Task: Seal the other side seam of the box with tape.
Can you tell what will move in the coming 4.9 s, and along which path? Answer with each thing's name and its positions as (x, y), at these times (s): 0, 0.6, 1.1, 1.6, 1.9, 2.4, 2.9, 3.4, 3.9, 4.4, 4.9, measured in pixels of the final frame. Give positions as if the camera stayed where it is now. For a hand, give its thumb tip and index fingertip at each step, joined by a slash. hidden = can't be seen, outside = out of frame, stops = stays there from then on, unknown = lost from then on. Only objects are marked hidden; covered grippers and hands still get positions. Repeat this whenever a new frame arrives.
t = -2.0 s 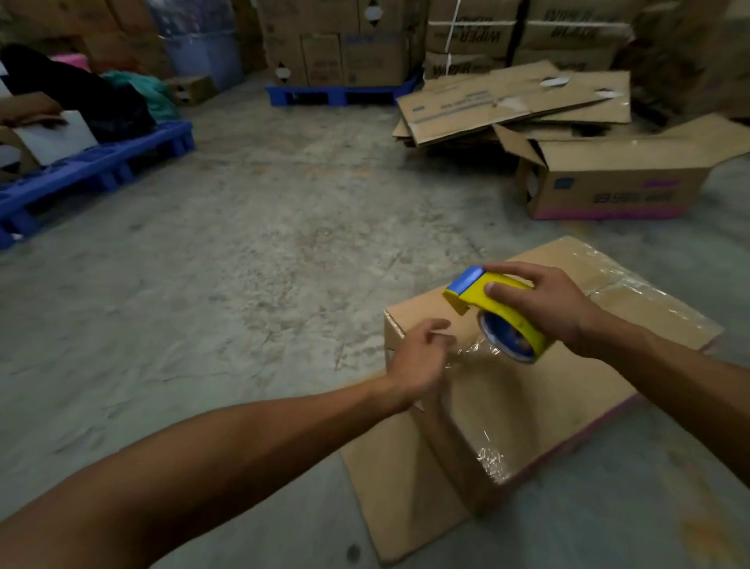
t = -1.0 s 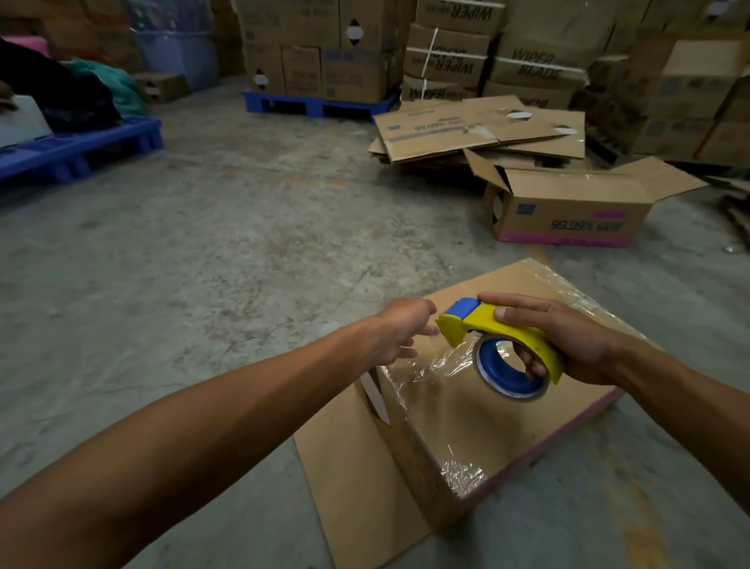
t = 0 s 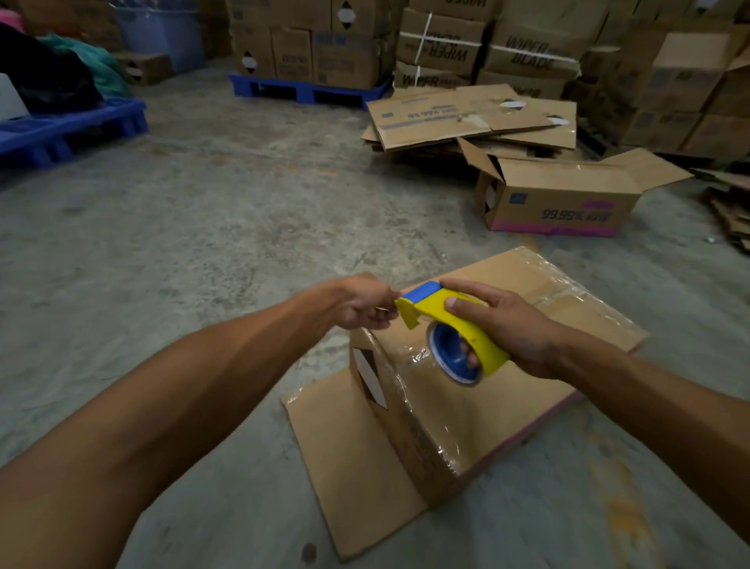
taped cardboard box with pink stripe: (486, 370) (486, 370) (480, 356) (487, 360) (487, 359) (491, 359) (496, 358) (498, 358) (491, 342) (480, 329) (484, 326)
yellow and blue tape dispenser: (454, 332) (422, 385) (415, 378) (418, 379) (417, 378) (415, 378) (412, 376) (460, 441) (432, 401) (432, 425) (426, 409)
left hand: (399, 298)/(407, 300) (356, 297)/(356, 302) (351, 307)/(353, 306) (342, 308)/(326, 303) (335, 301)/(337, 293) (350, 348)/(372, 310) (375, 304)/(374, 310) (375, 311)/(372, 293) (405, 334)/(409, 307) (394, 313)/(388, 287) (412, 348)/(420, 319)
right hand: (445, 300)/(436, 279) (405, 350)/(407, 328) (399, 342)/(400, 324) (401, 341)/(402, 326) (402, 341)/(402, 325) (394, 340)/(397, 327) (389, 336)/(392, 328) (441, 399)/(439, 378) (415, 361)/(418, 347) (418, 382)/(423, 365) (418, 372)/(423, 353)

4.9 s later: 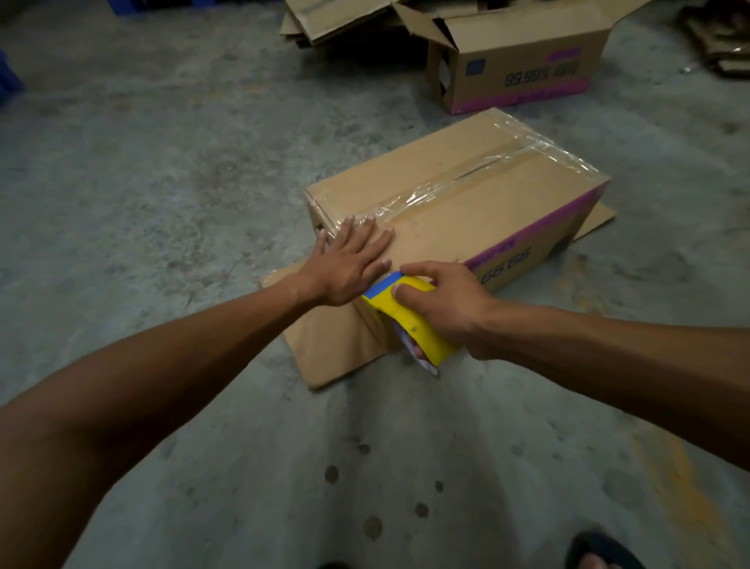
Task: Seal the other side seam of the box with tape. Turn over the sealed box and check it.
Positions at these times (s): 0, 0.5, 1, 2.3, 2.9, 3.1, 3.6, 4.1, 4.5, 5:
taped cardboard box with pink stripe: (455, 217) (452, 212) (452, 210) (423, 240) (399, 270) (399, 271) (399, 268) (373, 146) (394, 191) (393, 195)
yellow and blue tape dispenser: (412, 319) (416, 336) (435, 383) (418, 428) stops
left hand: (385, 262)/(388, 229) (379, 244)/(380, 214) (403, 282)/(404, 236) (293, 248)/(297, 229) (260, 271)/(242, 247) (263, 246)/(256, 254) (274, 228)/(259, 225) (210, 142)/(157, 99) (252, 213)/(222, 190) (220, 166)/(222, 172)
right hand: (392, 284)/(395, 263) (401, 300)/(406, 276) (413, 366)/(416, 354) (478, 238)/(477, 206) (482, 249)/(502, 233) (474, 230)/(490, 213) (475, 206)/(510, 189) (495, 110)/(558, 56) (522, 153)/(545, 116) (536, 119)/(542, 127)

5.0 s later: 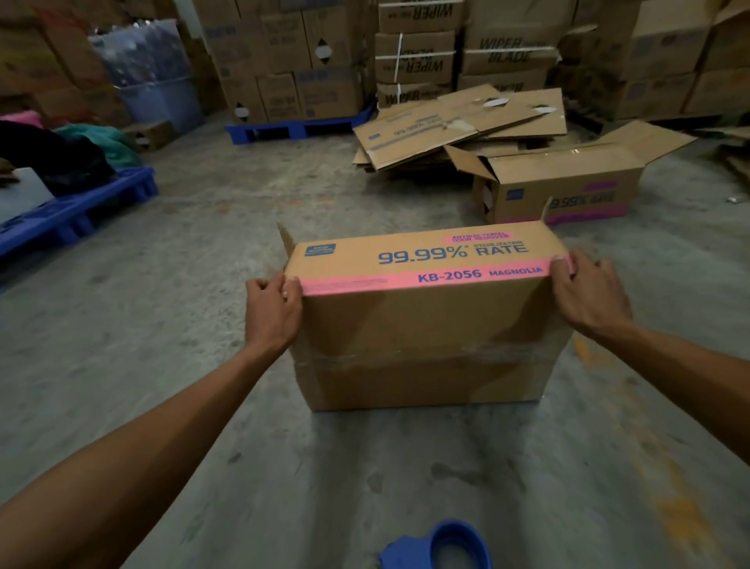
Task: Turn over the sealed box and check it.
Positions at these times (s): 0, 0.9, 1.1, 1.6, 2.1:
taped cardboard box with pink stripe: (427, 314) (427, 317) (428, 319) (409, 283) (413, 314)
left hand: (292, 277)/(292, 280) (313, 266)/(304, 263) (316, 273)/(299, 264) (300, 299)/(249, 264) (305, 350)/(247, 304)
right hand: (558, 257)/(567, 261) (532, 259)/(548, 232) (535, 264)/(549, 240) (518, 283)/(549, 229) (520, 334)/(563, 269)

